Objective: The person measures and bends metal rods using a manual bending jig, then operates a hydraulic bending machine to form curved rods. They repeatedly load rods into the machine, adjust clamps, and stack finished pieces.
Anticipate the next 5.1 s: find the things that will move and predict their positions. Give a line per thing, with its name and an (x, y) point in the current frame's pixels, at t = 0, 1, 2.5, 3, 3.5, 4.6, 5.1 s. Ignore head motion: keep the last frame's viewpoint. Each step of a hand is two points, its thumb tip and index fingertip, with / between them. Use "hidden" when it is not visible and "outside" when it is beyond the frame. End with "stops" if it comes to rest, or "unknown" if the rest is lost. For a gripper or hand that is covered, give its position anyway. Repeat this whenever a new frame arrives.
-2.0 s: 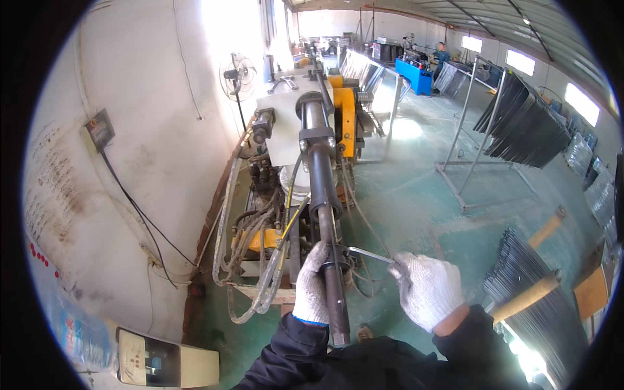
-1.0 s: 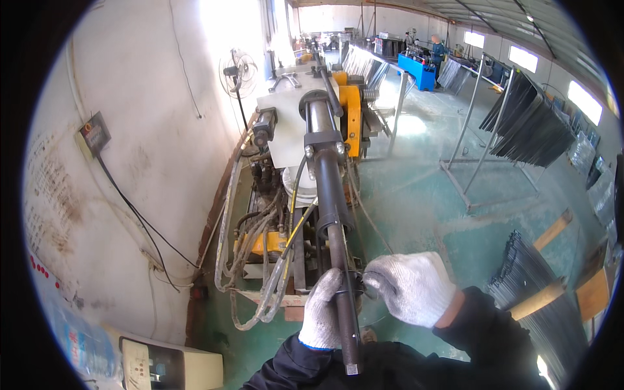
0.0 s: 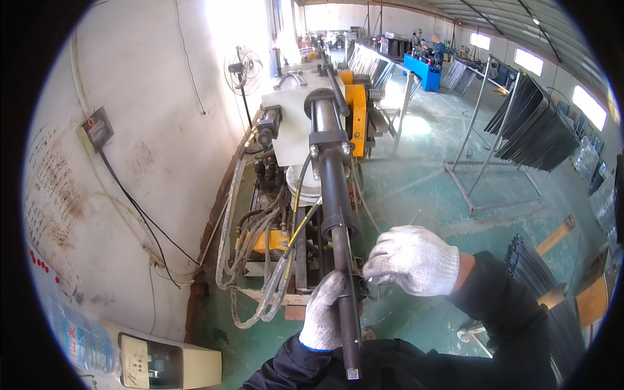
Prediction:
silver L-shaped hex key: (371, 279) (378, 264) (437, 254) (473, 231) hidden (456, 223) (440, 149)
left hand: (330, 276)/(352, 280) (334, 273)/(347, 272) (326, 301)/(339, 304) (358, 266)/(352, 265) (318, 326)/(307, 304) (364, 277)/(360, 271) (439, 151)/(436, 152)
right hand: (384, 277)/(371, 277) (395, 253)/(396, 254) (445, 255)/(443, 253) (472, 235)/(471, 237) (460, 245)/(461, 244) (457, 221)/(459, 223) (442, 151)/(440, 152)

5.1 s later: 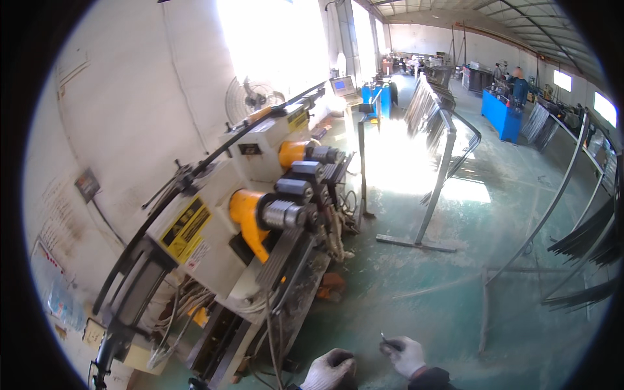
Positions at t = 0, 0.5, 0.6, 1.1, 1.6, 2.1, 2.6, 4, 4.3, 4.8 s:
silver L-shaped hex key: (386, 340) (429, 226) (429, 209) (404, 143) (395, 113) (381, 96) (383, 92) (364, 91) (375, 90) (384, 82)
small bunch of bent metal rods: (457, 156) (457, 156) (457, 156) (457, 156) (438, 132) (445, 153) (418, 170) hidden hidden hidden
left hand: (352, 362)/(352, 356) (424, 240)/(422, 242) (423, 219)/(422, 222) (407, 149)/(408, 150) (396, 117)/(397, 119) (382, 99)/(382, 101) (380, 94)/(380, 95) (366, 92)/(365, 92) (376, 87)/(375, 88) (380, 88)/(379, 88)
right hand: (382, 348)/(385, 343) (424, 227)/(425, 229) (432, 204)/(434, 205) (442, 124)/(444, 116) (423, 129)/(421, 128) (413, 144)/(413, 143) (423, 154)/(424, 158) (370, 104)/(373, 106) (376, 93)/(374, 92) (385, 79)/(384, 81)

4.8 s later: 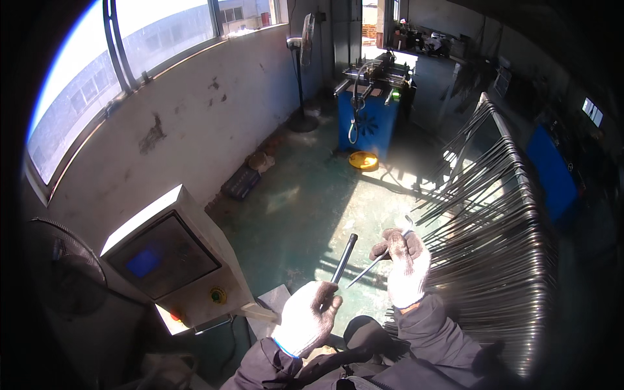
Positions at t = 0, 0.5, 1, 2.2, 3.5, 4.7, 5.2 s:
silver L-shaped hex key: (375, 261) (409, 192) (344, 160) (186, 171) (93, 307) outside outside
left hand: (338, 299)/(334, 289) (358, 243)/(352, 251) (344, 182)/(341, 193) (190, 184)/(191, 188) outside unknown
right hand: (390, 236)/(382, 236) (409, 170)/(406, 177) (337, 146)/(335, 153) (187, 168)/(187, 174) (91, 308)/(94, 315) (102, 388)/(105, 389) (110, 389)/outside

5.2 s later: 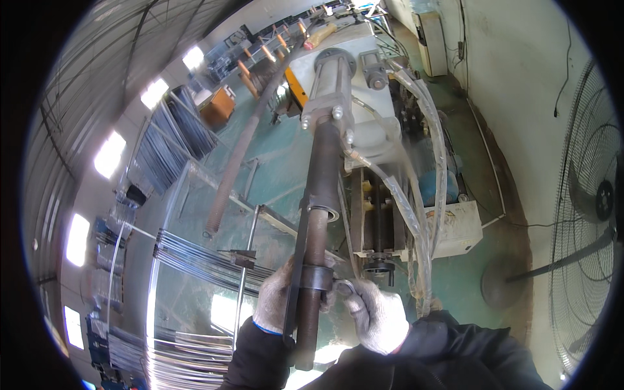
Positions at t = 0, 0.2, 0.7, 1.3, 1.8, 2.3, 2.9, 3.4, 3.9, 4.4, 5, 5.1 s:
silver L-shaped hex key: (343, 285) (356, 291) (353, 289) (358, 275) (347, 269) (356, 272) (337, 280) (336, 281) (334, 285) (335, 276) (334, 268) (331, 266)
round steel stop collar: (315, 277) (311, 277) (305, 277) (301, 290) (302, 295) (302, 299) (304, 307) (300, 310) stops
left hand: (286, 252)/(327, 261) (284, 256)/(326, 265) (280, 258)/(321, 265) (277, 269)/(310, 269) (297, 280)/(315, 271) (290, 276)/(318, 273) (299, 293)/(302, 281) (299, 298)/(292, 287) (289, 298)/(290, 289) (288, 298)/(287, 290) (276, 294)/(289, 289) (275, 294)/(290, 289)
right hand: (348, 298)/(350, 288) (357, 301)/(359, 289) (365, 296)/(359, 275) (363, 251)/(353, 227) (340, 253)/(337, 237) (356, 279)/(351, 262) (325, 306)/(307, 287) (315, 313)/(307, 286) (321, 307)/(304, 283) (322, 302)/(301, 287) stops

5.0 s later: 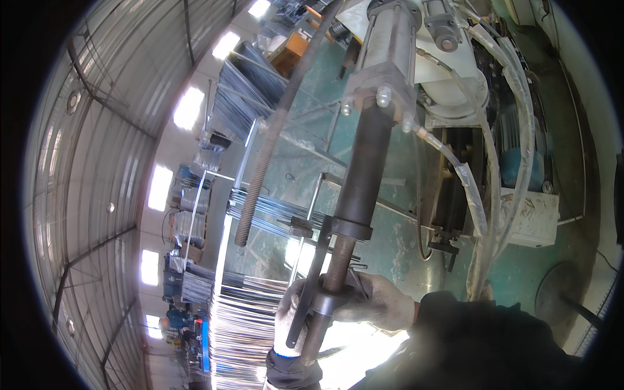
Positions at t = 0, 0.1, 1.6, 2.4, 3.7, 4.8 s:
silver L-shaped hex key: (361, 283) (361, 279) (374, 286) (368, 295) (388, 273) (346, 262)
round steel stop collar: (326, 303) (325, 303) (318, 298) (318, 296) (411, 245) (404, 273)
left hand: (300, 296)/(323, 284) (300, 296)/(323, 284) (300, 283)/(329, 272) (308, 298)/(330, 279) (392, 320)/(389, 297) (356, 280)/(356, 273)
right hand: (337, 318)/(323, 287) (337, 319)/(327, 289) (375, 297)/(367, 286) (367, 303)/(363, 294) (384, 288)/(386, 279) (398, 270)/(403, 252)

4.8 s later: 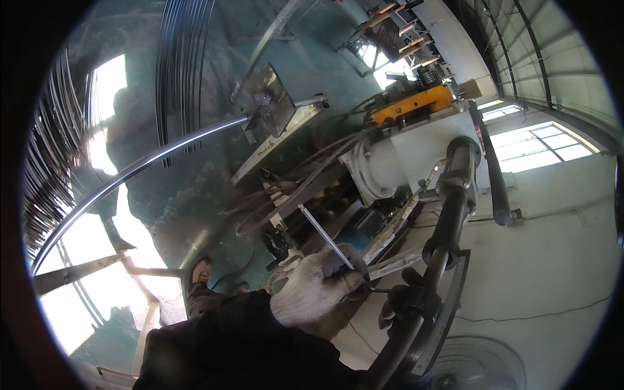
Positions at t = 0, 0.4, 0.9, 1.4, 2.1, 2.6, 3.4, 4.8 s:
silver L-shaped hex key: (330, 241) (344, 242) (343, 246) (341, 254) (346, 256) (344, 258) (340, 267) (317, 303)
round steel stop collar: (417, 300) (418, 300) (420, 302) (414, 299) (402, 292) (403, 299) (396, 283) (403, 292)
left hand: (357, 279)/(360, 272) (372, 283)/(373, 282) (376, 284)/(378, 280) (375, 285)/(375, 276) (335, 178)/(333, 183) (345, 175)/(342, 179) (329, 250)/(301, 241) (346, 314)/(352, 302)
right hand: (433, 300)/(413, 283) (435, 301)/(413, 286) (433, 301)/(413, 292) (410, 296)/(398, 291) (437, 293)/(406, 274) (437, 293)/(392, 284) (439, 278)/(412, 259) (399, 298)/(381, 280)

